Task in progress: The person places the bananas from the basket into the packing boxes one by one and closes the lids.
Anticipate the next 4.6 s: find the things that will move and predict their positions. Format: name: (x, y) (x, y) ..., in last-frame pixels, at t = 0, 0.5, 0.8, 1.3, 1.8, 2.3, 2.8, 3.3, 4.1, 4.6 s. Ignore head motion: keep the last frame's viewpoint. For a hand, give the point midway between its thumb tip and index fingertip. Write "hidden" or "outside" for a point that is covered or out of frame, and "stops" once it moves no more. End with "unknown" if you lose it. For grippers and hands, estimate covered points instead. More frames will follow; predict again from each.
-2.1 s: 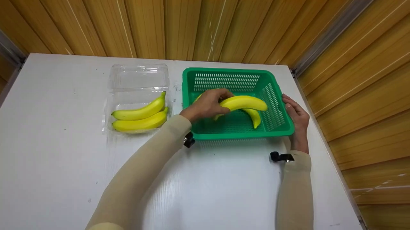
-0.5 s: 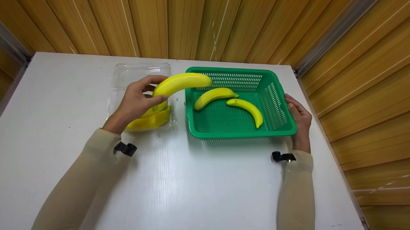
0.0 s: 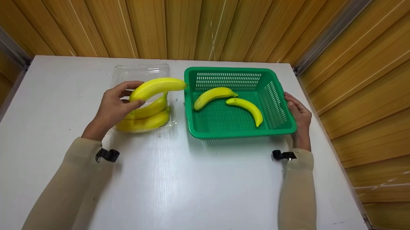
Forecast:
yellow banana: (157, 86) (142, 88) (138, 93) (139, 92) (137, 90) (137, 94) (137, 92) (138, 94) (142, 96) (143, 98)
left hand: (147, 94) (133, 95) (130, 98) (130, 97) (129, 97) (130, 99) (130, 97) (132, 97) (135, 99) (136, 101)

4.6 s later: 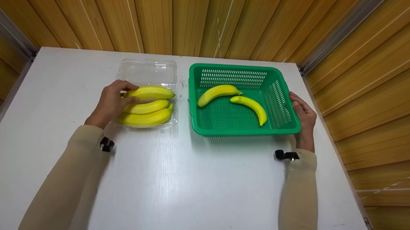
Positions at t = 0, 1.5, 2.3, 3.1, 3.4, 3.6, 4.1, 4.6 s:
left hand: (140, 96) (161, 82) (196, 83) (219, 88) (221, 87) (221, 88) (224, 90) (225, 90)

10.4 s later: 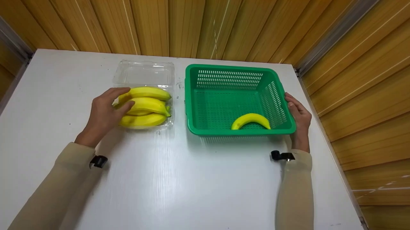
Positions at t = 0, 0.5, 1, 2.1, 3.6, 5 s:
slender curved yellow banana: (252, 118) (252, 118) (252, 118) (252, 118) (253, 117) (251, 95)
left hand: (135, 98) (163, 91) (188, 94) (234, 110) (248, 126) (240, 104)

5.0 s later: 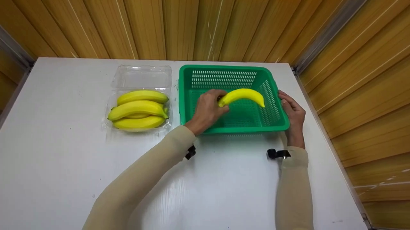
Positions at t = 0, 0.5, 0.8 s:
left hand: (232, 102) (228, 103) (223, 103)

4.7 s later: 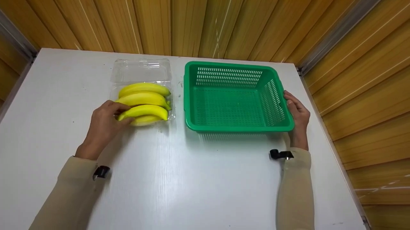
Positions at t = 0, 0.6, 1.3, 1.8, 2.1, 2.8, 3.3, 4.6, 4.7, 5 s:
left hand: (135, 116) (135, 115) (132, 115) (132, 114) (131, 115) (132, 114) (160, 119) (166, 121) stops

